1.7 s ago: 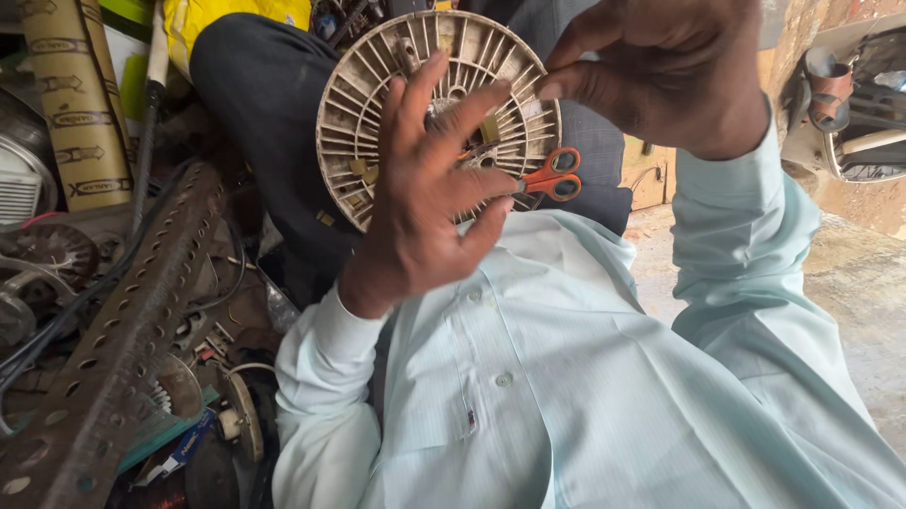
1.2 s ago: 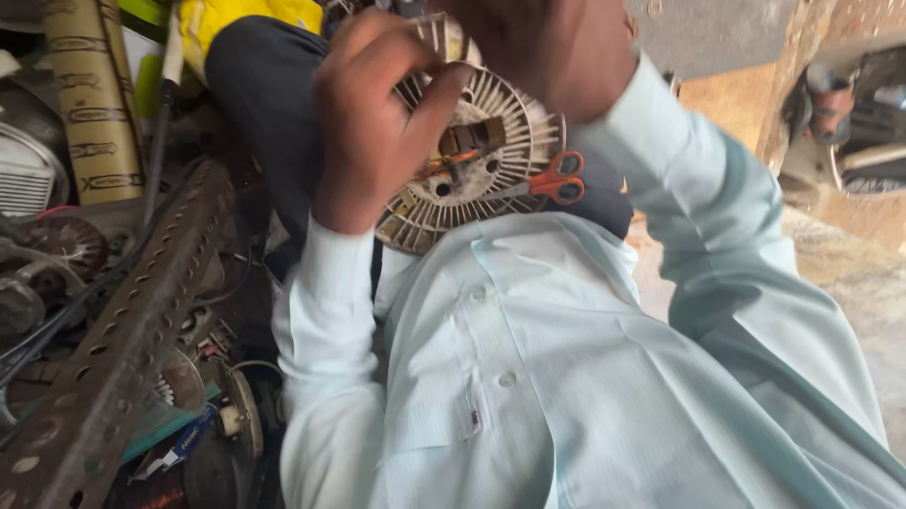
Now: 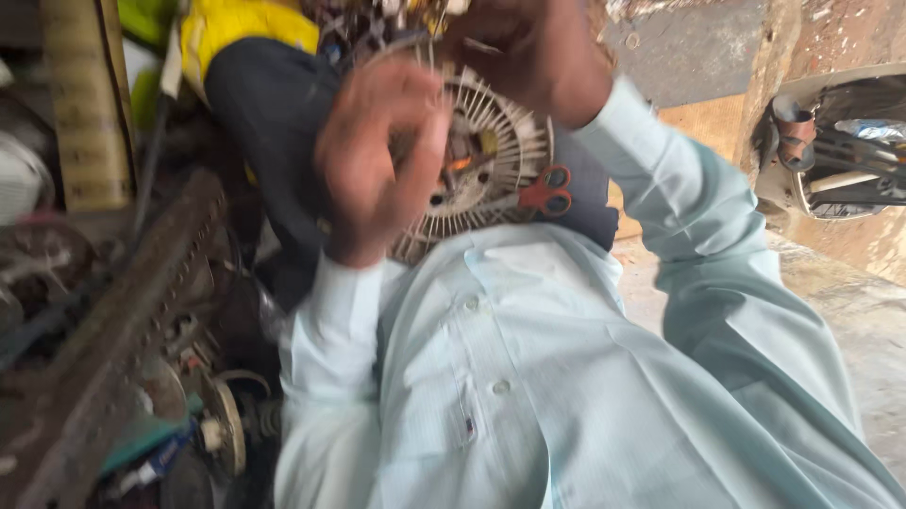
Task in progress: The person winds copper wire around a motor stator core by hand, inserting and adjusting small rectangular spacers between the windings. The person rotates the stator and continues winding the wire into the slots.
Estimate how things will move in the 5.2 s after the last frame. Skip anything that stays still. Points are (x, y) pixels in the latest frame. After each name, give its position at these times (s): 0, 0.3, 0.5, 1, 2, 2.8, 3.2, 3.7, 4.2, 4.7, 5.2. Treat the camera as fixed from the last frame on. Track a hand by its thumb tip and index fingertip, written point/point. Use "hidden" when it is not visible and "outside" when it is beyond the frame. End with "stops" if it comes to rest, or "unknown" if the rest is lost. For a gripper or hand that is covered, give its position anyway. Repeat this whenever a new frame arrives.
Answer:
thin copper wire: (443, 64) (477, 199) (461, 89) (491, 120) (442, 134) (515, 133) (436, 86) (465, 88) (489, 191) (455, 160) (455, 88)
left hand: (451, 136)/(442, 129) (444, 141)/(446, 132) (467, 161)/(464, 155) (467, 177)/(472, 166) (434, 104)/(431, 94) (458, 175)/(463, 158) (453, 94)/(428, 83) (460, 172)/(450, 170) (442, 165)/(442, 151) (435, 124)/(431, 113) (443, 93)/(432, 84)
right hand: (459, 78)/(455, 70) (509, 198)/(509, 190) (466, 93)/(477, 80) (514, 139)/(504, 125) (473, 167)/(472, 156) (519, 164)/(514, 153) (463, 75)/(469, 70) (470, 70)/(474, 59) (517, 190)/(514, 181) (483, 198)/(490, 193) (469, 115)/(468, 94)

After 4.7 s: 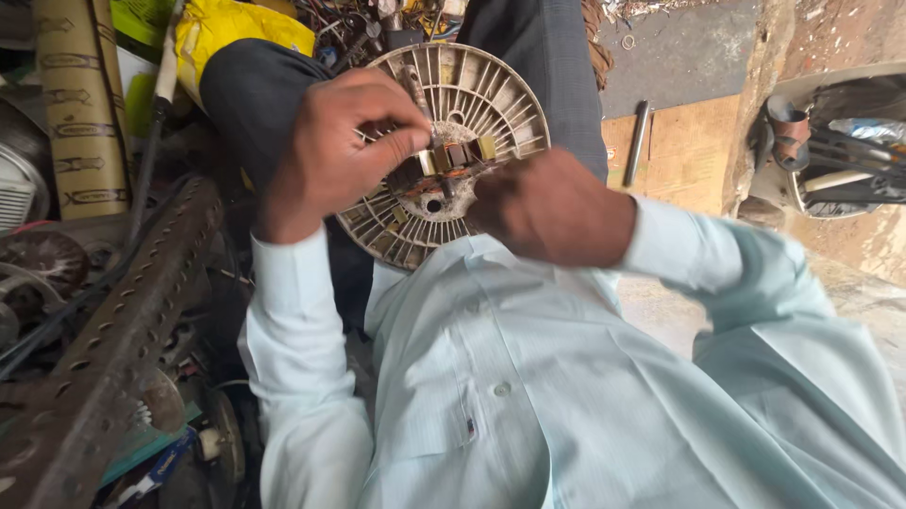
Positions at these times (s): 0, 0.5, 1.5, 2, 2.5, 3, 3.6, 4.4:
thin copper wire: (450, 173) (449, 102) (452, 116) (426, 162) (458, 126) (498, 154) (531, 111) hidden
left hand: (429, 137)/(425, 126) (437, 106)/(426, 97) (443, 127)/(437, 113) (415, 140)/(418, 129) (451, 191)/(442, 188) (448, 183)/(455, 166) (458, 179)/(463, 165) (445, 179)/(445, 159)
right hand: (479, 211)/(486, 206) (464, 128)/(463, 108) (481, 92)/(485, 79) (460, 194)/(463, 188) (458, 117)/(464, 106) (514, 171)/(518, 160) (534, 100)/(556, 90) unknown

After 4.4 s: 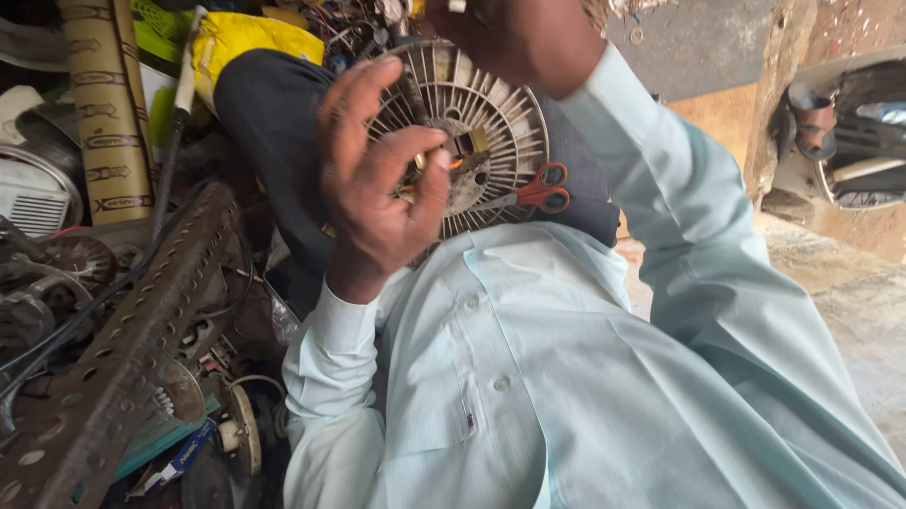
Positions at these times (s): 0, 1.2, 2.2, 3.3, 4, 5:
thin copper wire: hidden (469, 67) hidden (501, 142) (443, 168) (456, 79)
left hand: (435, 160)/(434, 140) (467, 179)/(467, 170) (449, 115)/(460, 98) (462, 186)/(456, 179) (420, 124)/(420, 113) (452, 173)/(442, 168)

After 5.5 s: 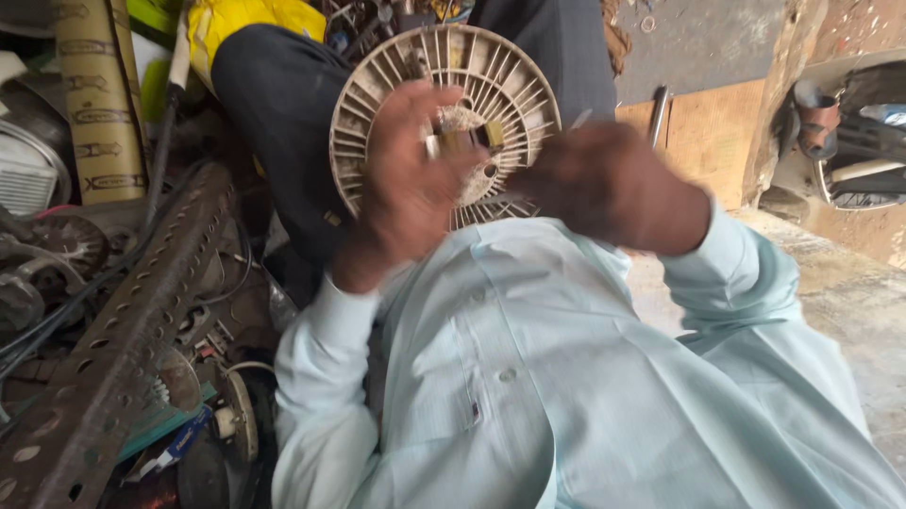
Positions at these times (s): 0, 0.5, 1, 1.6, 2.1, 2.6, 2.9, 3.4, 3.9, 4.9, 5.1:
thin copper wire: (503, 181) (448, 120) (438, 47) (459, 62) (522, 70) (438, 49) (494, 194) (435, 64) (464, 106) (450, 84) (470, 173)
left hand: (465, 156)/(470, 149) (445, 94)/(433, 84) (452, 108)/(435, 107) (454, 109)/(432, 99) (506, 206)/(484, 198) (444, 106)/(420, 107) (451, 150)/(451, 139) (439, 125)/(428, 122) (461, 171)/(452, 167) (465, 137)/(443, 128) (437, 135)/(443, 121)
right hand: (527, 193)/(519, 180) (479, 154)/(477, 151) (445, 39)/(448, 36) (448, 39)/(459, 33) (534, 61)/(549, 53) unknown

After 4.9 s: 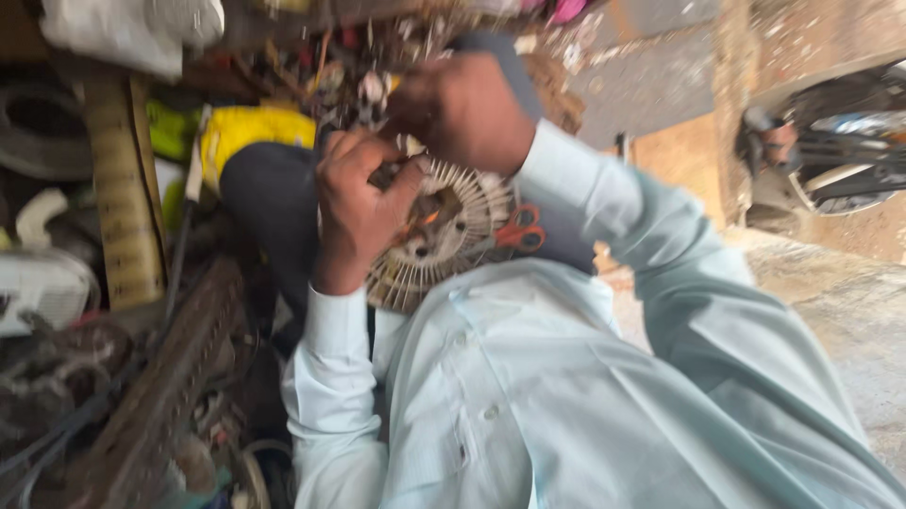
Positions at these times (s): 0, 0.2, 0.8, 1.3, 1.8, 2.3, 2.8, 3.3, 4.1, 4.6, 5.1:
thin copper wire: (399, 133) (428, 205) (433, 143) (429, 139) (416, 134) (454, 214) (461, 177) (442, 157) stops
left hand: (419, 175)/(399, 170) (394, 177)/(397, 164) (462, 221)/(458, 191) (468, 194)/(460, 174) (420, 172)/(412, 167) (419, 193)/(428, 180) (452, 237)/(452, 215) (407, 231)/(401, 215) (353, 191)/(352, 179) (354, 197)/(354, 185) (353, 200)/(351, 188)
right hand: (412, 139)/(409, 129) (456, 236)/(449, 231) (446, 155)/(435, 143) (436, 153)/(428, 141) (427, 146)/(424, 135) (481, 249)/(475, 244) (470, 186)/(464, 179) (447, 166)/(444, 159) (449, 155)/(448, 146) (447, 162)/(445, 151) (446, 162)/(446, 151)

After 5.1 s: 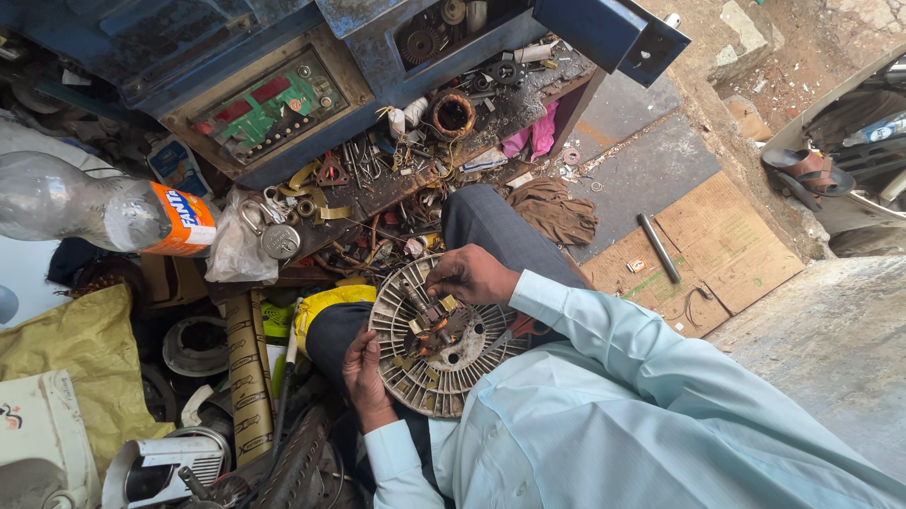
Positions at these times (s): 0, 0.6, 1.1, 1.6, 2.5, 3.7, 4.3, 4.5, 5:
thin copper wire: (428, 287) (428, 285) (427, 287) (413, 284) (387, 279) (387, 284) (389, 280) (396, 318) (386, 286)
motor stator on round ribbed housing: (442, 334) (442, 332) (440, 333) (415, 326) stops
left hand: (375, 343)/(371, 334) (375, 342)/(371, 333) (373, 345)/(370, 336) (411, 292)/(404, 290) (402, 323)/(395, 324) (395, 322)/(388, 326) (394, 327)/(388, 329) (391, 304)/(383, 302) (388, 309)/(381, 311)
right hand: (432, 293)/(430, 285) (433, 290)/(431, 282) (432, 291)/(429, 284) (424, 274)/(418, 264) (393, 280)/(392, 274) (396, 279)/(394, 274) (392, 273)/(391, 266) (425, 324)/(413, 316) (389, 283)/(388, 279)

